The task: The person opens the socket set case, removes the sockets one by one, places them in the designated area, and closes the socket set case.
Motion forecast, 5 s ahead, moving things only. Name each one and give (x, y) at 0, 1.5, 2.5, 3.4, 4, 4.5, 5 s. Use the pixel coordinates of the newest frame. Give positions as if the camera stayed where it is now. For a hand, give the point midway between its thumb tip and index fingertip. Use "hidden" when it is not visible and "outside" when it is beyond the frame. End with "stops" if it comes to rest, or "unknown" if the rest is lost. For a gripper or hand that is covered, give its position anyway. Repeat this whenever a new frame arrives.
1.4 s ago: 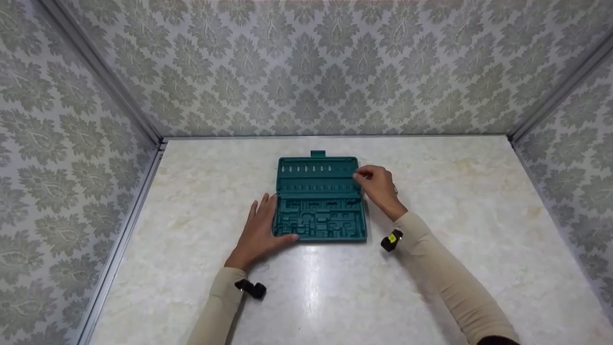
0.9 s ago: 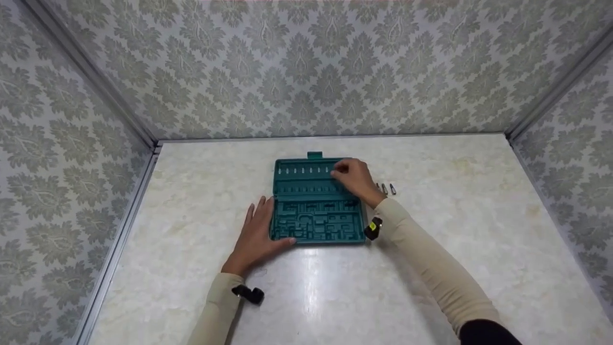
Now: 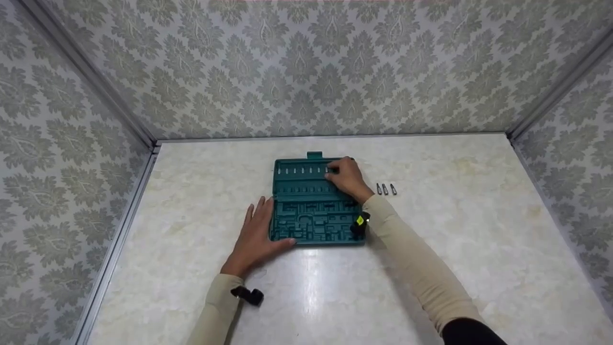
small silver bit socket: (327, 171) (328, 169) (340, 156) (387, 174) (398, 183) stops
right hand: (321, 168) (324, 167) (334, 156) (380, 173) (392, 183) stops

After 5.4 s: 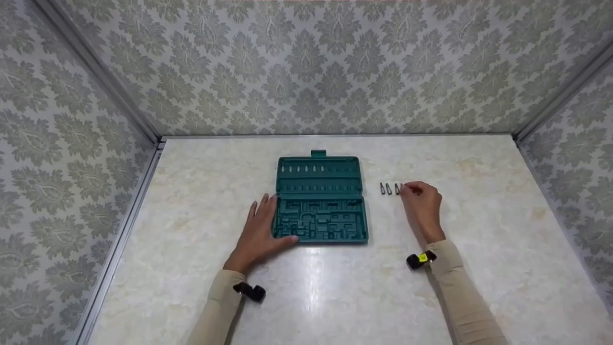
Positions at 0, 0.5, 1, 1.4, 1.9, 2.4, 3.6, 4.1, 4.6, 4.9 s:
small silver bit socket: (322, 169) (322, 169) (322, 169) (322, 169) (322, 169) (322, 169) (323, 169) (323, 168) (321, 166) (330, 158)
right hand: (396, 184) (393, 174) (359, 173) (339, 171) (327, 165) (318, 165) (316, 164) (317, 164) (317, 163) (325, 157)

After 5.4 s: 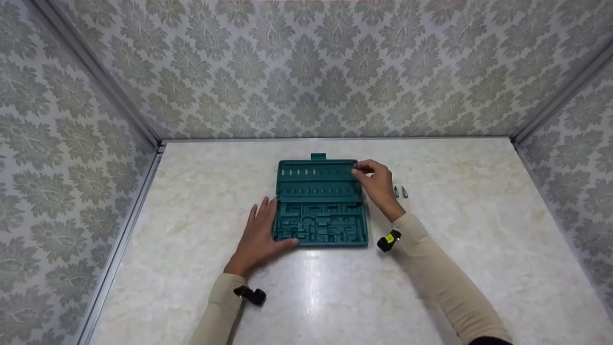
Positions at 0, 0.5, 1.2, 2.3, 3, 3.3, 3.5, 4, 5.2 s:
small silver bit socket: (354, 167) (376, 175) (404, 183) (411, 190) stops
right hand: (348, 167) (369, 175) (396, 182) (403, 188) (403, 188) (401, 188) (401, 189) (407, 184) (351, 174)

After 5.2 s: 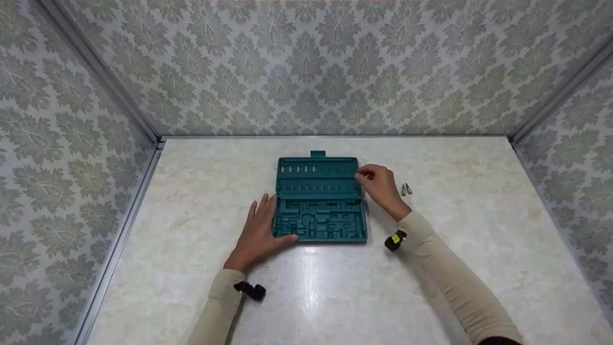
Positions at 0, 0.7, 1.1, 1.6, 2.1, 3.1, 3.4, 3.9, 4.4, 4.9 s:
small silver bit socket: (313, 169) (313, 169) (313, 169) (314, 169) (313, 168) (313, 167) (323, 155) (347, 161) (374, 167) (397, 176)
right hand: (351, 172) (320, 168) (310, 167) (307, 167) (307, 166) (307, 165) (315, 156) (340, 162) (367, 166) (390, 175)

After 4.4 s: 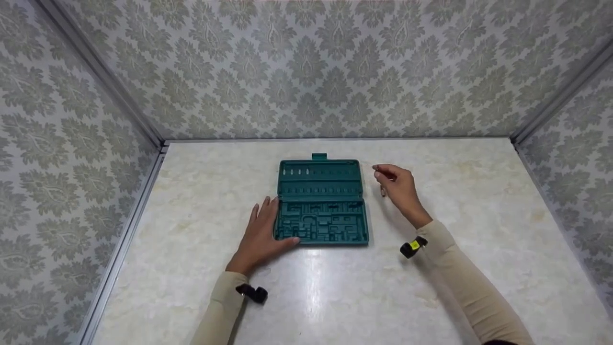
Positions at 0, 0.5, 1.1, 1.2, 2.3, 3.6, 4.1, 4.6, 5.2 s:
small silver bit socket: (375, 170) (398, 178) (415, 184) (416, 185) (415, 190) stops
right hand: (368, 169) (391, 177) (407, 183) (408, 183) (409, 186) (408, 187) (408, 186) (406, 186) (392, 177)

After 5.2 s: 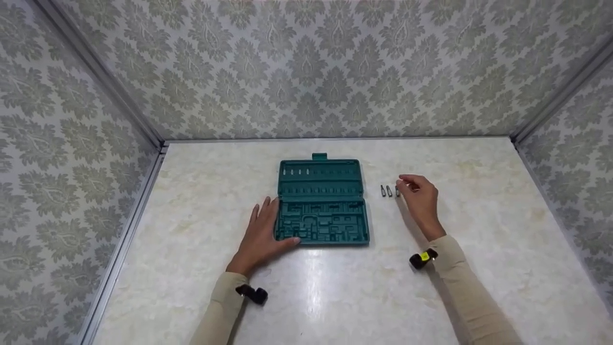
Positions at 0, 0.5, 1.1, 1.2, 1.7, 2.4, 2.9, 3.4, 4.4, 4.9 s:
small silver bit socket: (307, 172) (307, 172) (307, 172) (307, 172) (307, 172) (308, 171) (308, 171) (308, 168) (340, 161) (358, 170)
right hand: (393, 177) (355, 171) (326, 170) (322, 169) (309, 168) (301, 168) (302, 168) (302, 166) (334, 161) (352, 169)

